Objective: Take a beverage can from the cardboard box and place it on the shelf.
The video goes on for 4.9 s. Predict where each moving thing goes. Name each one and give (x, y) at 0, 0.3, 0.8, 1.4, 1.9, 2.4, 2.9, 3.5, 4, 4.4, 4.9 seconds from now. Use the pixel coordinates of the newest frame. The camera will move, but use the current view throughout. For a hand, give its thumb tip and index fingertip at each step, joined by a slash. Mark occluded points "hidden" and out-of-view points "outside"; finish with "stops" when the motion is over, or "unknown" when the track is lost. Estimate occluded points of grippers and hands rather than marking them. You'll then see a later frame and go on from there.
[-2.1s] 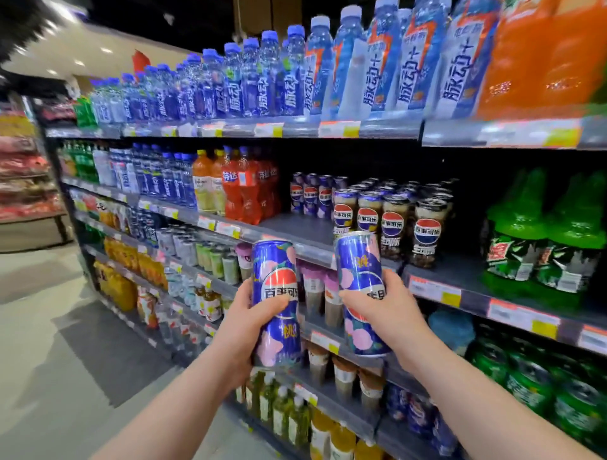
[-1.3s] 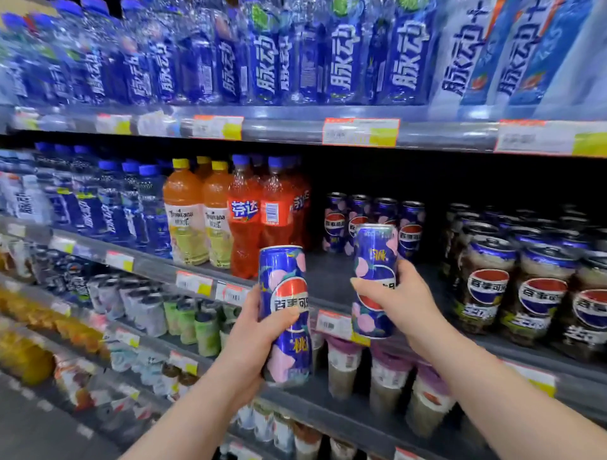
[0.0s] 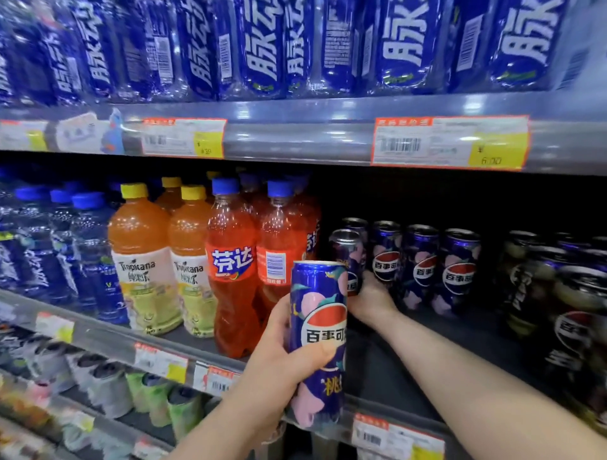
blue peach Pepsi can: (318, 343) (371, 325) (400, 302) (387, 286) (384, 277) (372, 293) stops
blue peach Pepsi can: (347, 266) (341, 269) (341, 269) (341, 269) (341, 269) (342, 269) (341, 270) (416, 296) (386, 304) (359, 293) (344, 273)
left hand: (337, 359)/(320, 293) (395, 346)/(379, 295) (414, 323)/(398, 279) (379, 349)/(354, 299) (370, 337)/(355, 306) (372, 311)/(356, 287) (369, 316)/(362, 300) (412, 287)/(424, 286) (406, 324)/(385, 282) (366, 338)/(352, 291) (371, 331)/(324, 270)
right hand: (330, 288)/(349, 279) (384, 294)/(402, 277) (417, 338)/(424, 315) (377, 319)/(390, 288) (374, 308)/(391, 284) (335, 260)/(344, 207) (330, 272)/(339, 213) (410, 336)/(443, 307) (370, 284)/(395, 242) (342, 279)/(354, 237) (333, 259)/(341, 217)

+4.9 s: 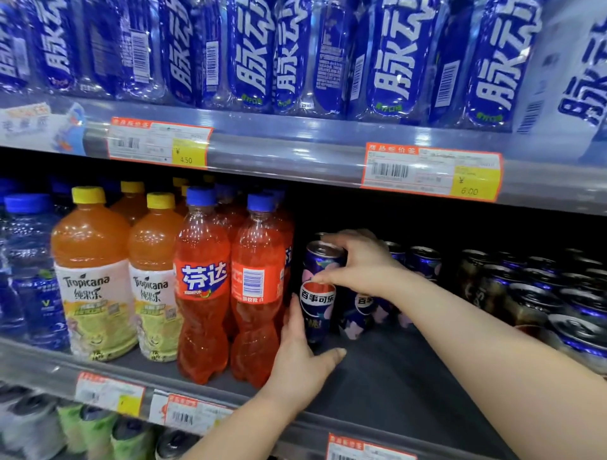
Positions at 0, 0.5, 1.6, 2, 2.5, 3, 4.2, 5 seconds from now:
blue peach Pepsi can: (357, 306) (357, 306) (365, 295) (360, 296) (359, 302) hidden hidden hidden
left hand: (346, 348)/(298, 285) (343, 353)/(309, 296) (345, 354)/(324, 319) (344, 355)/(324, 324) (377, 388)/(368, 345) unknown
right hand: (310, 275)/(317, 232) (320, 277)/(321, 237) (346, 274)/(366, 244) (338, 271)/(366, 245) (376, 326)/(399, 298) unknown

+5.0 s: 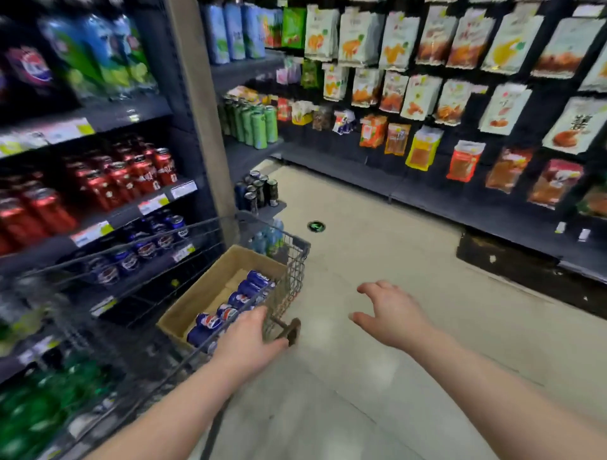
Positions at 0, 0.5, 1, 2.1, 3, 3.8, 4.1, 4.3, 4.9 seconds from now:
blue peach Pepsi can: (252, 291) (252, 291) (252, 291) (251, 286) (218, 320) (186, 271) (187, 271) (185, 293) outside
blue peach Pepsi can: (263, 282) (263, 282) (263, 282) (263, 282) (258, 292) (220, 233) (228, 230) (234, 241) outside
left hand: (288, 337)/(268, 307) (206, 300)/(189, 298) (210, 294)/(196, 295) (245, 293)/(229, 298) (221, 307)/(207, 310) (191, 251)/(181, 259) (194, 249)/(179, 255) (184, 271)/(178, 274) outside
right hand: (349, 310)/(356, 284) (267, 262)/(271, 253) (248, 273)/(250, 268) (243, 288)/(234, 281) (251, 301)/(257, 295) (210, 247)/(220, 238) (215, 247)/(222, 233) (217, 262)/(225, 245) outside

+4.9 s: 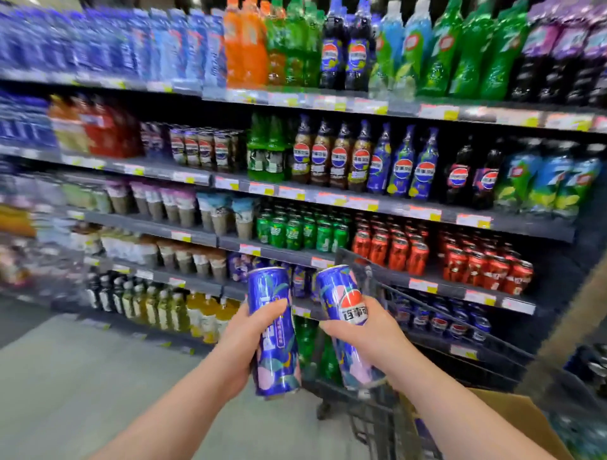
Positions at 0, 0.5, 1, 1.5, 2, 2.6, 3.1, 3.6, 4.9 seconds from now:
blue peach Pepsi can: (274, 331) (59, 280) (63, 203) (71, 176) (105, 155) (129, 145) (135, 143) (148, 141) (194, 149)
blue peach Pepsi can: (349, 327) (125, 254) (112, 188) (116, 158) (154, 137) (174, 144) stops
left hand: (293, 312)/(284, 305) (64, 254)/(77, 258) (72, 183)/(71, 187) (73, 159)/(78, 164) (104, 143)/(111, 145) (126, 133)/(136, 135) (134, 133)/(142, 132) (147, 140)/(153, 132) (154, 160)/(161, 157)
right hand: (320, 323)/(340, 306) (102, 254)/(130, 248) (101, 190)/(115, 186) (106, 156)/(118, 159) (146, 135)/(161, 134) (165, 148)/(182, 143) (173, 156)/(186, 151) (176, 153)/(187, 147) (181, 159)/(196, 154)

